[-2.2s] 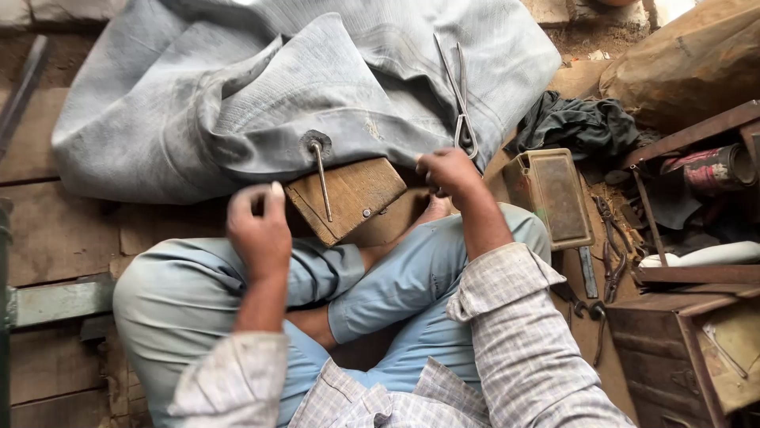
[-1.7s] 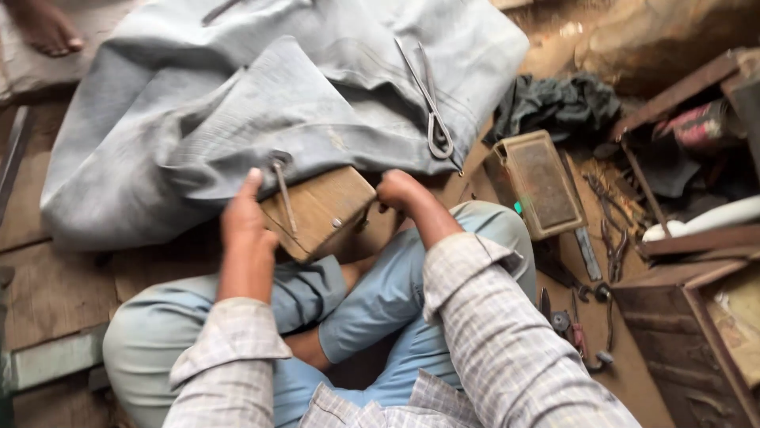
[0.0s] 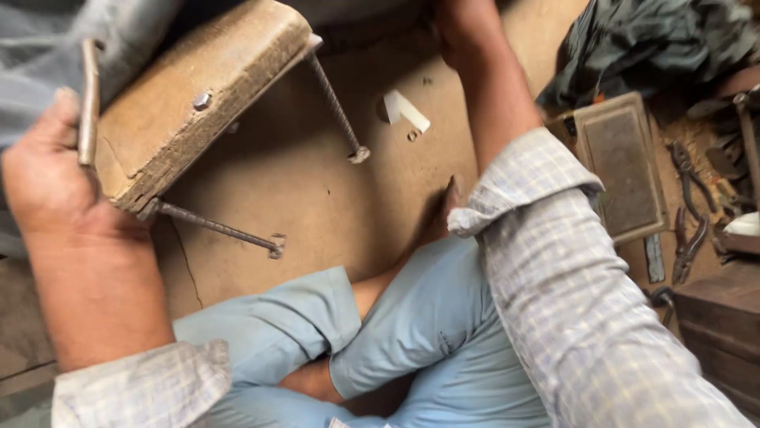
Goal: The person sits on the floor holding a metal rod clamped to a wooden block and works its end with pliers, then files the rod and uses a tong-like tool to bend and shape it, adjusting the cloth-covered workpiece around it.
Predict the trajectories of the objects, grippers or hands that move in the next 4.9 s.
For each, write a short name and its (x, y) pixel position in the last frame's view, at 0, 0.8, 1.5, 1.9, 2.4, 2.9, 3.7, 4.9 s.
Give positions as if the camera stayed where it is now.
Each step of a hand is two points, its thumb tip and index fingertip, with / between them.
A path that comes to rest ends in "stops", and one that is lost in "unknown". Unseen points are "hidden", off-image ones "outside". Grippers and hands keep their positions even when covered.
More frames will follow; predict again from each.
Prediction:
small wooden stool with metal legs: (202, 105) (264, 172) (294, 190) (285, 191) (280, 179) (279, 185) (279, 200) (297, 201)
large grey inner tube with metal valve stem: (77, 53) outside (62, 15) (76, 13) (76, 13) (75, 11) (134, 23) (169, 9)
left hand: (60, 89)/(109, 66) (97, 167)/(120, 151) (143, 185)/(199, 193) (224, 264)/(216, 244) (247, 324)/(253, 315) (106, 171)/(88, 146) (155, 185)/(133, 129) (163, 183)/(153, 140)
right hand: outside (388, 152)/(402, 139) (312, 67)/(330, 77) (301, 183)/(333, 178) (303, 163)/(335, 173) (290, 164)/(317, 152) (149, 275)/(192, 221) (179, 256)/(172, 202)

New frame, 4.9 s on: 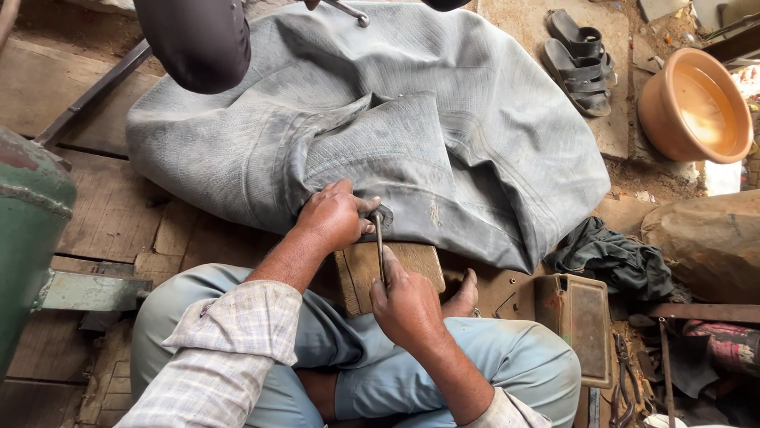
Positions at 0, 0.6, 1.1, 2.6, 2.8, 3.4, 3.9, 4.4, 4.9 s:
round metal washer: hidden hidden hidden hidden hidden hidden (426, 205) (431, 214) (439, 244)
left hand: (373, 232)/(378, 207) (370, 234)/(375, 202) (367, 233)/(370, 207) (374, 225)/(356, 214) (375, 231)/(359, 220) (377, 231)/(370, 220) (385, 232)/(388, 212) stops
right hand: (376, 280)/(383, 247) (390, 213)/(401, 209) (377, 228)/(389, 220) (389, 227)/(400, 223) (392, 228)/(400, 219) (395, 228)/(403, 216) (421, 198)/(421, 202) (444, 213)/(439, 200) (442, 237)/(441, 223)

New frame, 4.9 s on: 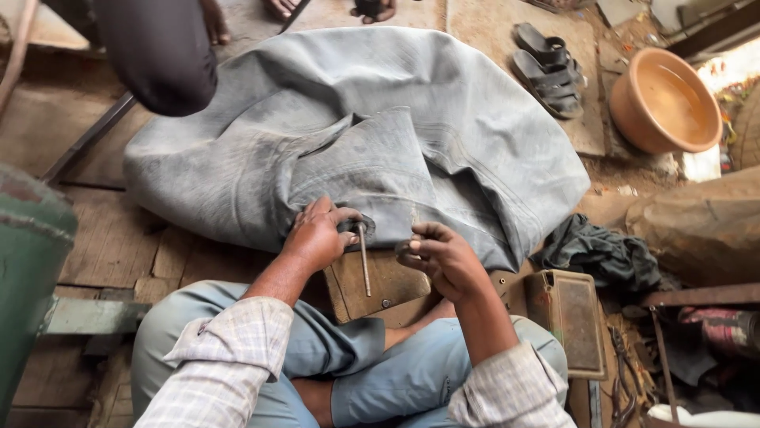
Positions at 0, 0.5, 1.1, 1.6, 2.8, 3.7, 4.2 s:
round metal washer: (411, 248) (403, 280) (372, 295) (357, 273) (346, 236) (357, 228) (361, 232)
left hand: (357, 241)/(358, 220) (365, 255)/(363, 222) (361, 256)/(361, 220) (346, 251)/(347, 211) (339, 261)/(340, 228) (353, 242)/(351, 222) (353, 243)/(347, 227)
right hand: (413, 242)/(413, 229) (414, 276)/(415, 260) (381, 289)/(385, 270) (364, 270)/(369, 259) (346, 242)/(345, 229) (365, 233)/(371, 223) (368, 240)/(365, 228)

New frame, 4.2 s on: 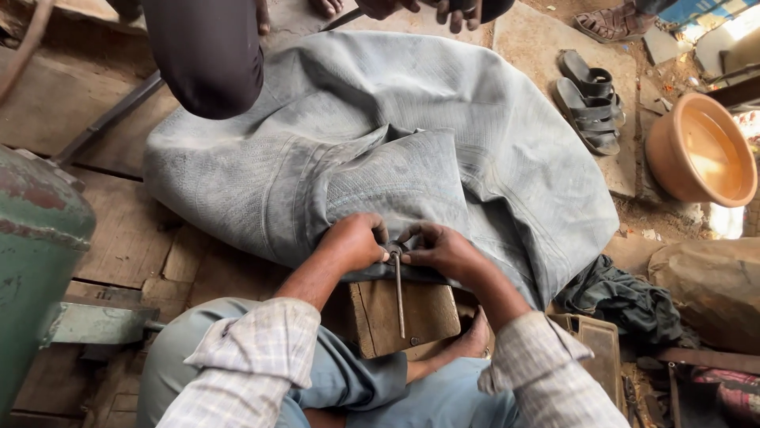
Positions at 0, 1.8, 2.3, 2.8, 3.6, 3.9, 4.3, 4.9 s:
round metal washer: (395, 250) hidden hidden (314, 306) (385, 329) (417, 352) (399, 393) (411, 409)
dark steel pliers: (641, 397) (641, 397) (641, 397) (621, 370) (668, 373) (575, 403) outside outside
right hand: (402, 260)/(399, 246) (609, 420)/(607, 424) outside (628, 387)/(620, 392) (682, 383)/(676, 360) (581, 414)/(549, 379) outside/(423, 426) outside

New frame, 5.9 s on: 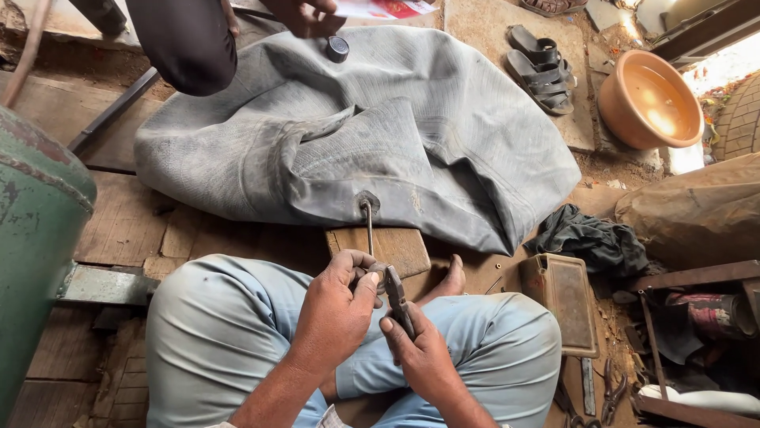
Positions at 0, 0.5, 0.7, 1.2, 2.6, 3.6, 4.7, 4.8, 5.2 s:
dark steel pliers: (399, 307) (402, 307) (398, 306) (393, 305) (394, 307) (388, 318) (390, 316) stops
left hand: (376, 274)/(377, 270) (376, 277)/(379, 273) (372, 273)/(376, 268) (372, 272)/(373, 270) (363, 260)/(376, 268) (363, 259)/(378, 277) (357, 254)/(377, 270) (358, 254)/(378, 271) (341, 247)/(379, 262)
right hand: (383, 321)/(386, 327) (386, 317)/(387, 327) (387, 319)/(381, 313) (382, 319)/(379, 307) (384, 324)/(387, 310) (367, 334)/(380, 339) (377, 328)/(377, 333) (377, 330)/(379, 338) (374, 327)/(383, 338)

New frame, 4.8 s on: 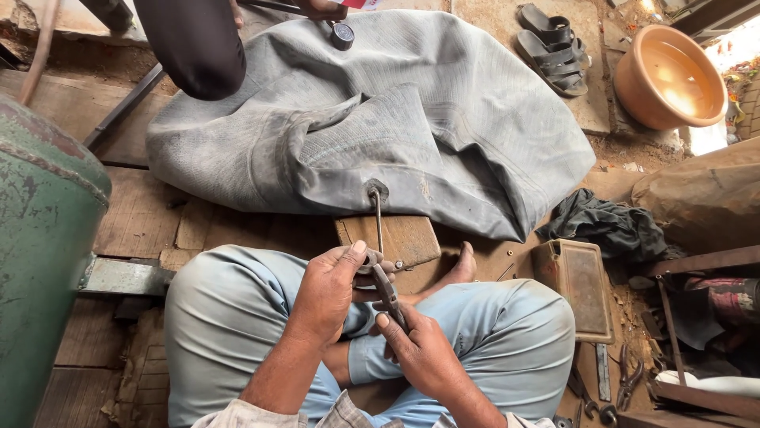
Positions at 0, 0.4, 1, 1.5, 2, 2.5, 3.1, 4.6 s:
round metal washer: (367, 262) (369, 259) (370, 262) (358, 246) (355, 247) (353, 251) (369, 257) (372, 266)
dark steel pliers: (389, 303) (393, 302) (389, 301) (395, 304) (394, 304) (406, 296) (395, 296) (391, 298)
left hand: (358, 243)/(378, 260) (341, 236)/(379, 251) (360, 243)/(378, 263) (336, 231)/(366, 243) (333, 234)/(363, 241) (346, 248)/(361, 241) (361, 260)/(372, 246) (372, 270)/(380, 253)
right hand: (378, 318)/(380, 327) (376, 316)/(385, 327) (375, 318)/(383, 326) (384, 316)/(379, 311) (385, 318)/(380, 308) (395, 309)/(400, 295) (392, 311)/(383, 311) (376, 312)/(380, 324)

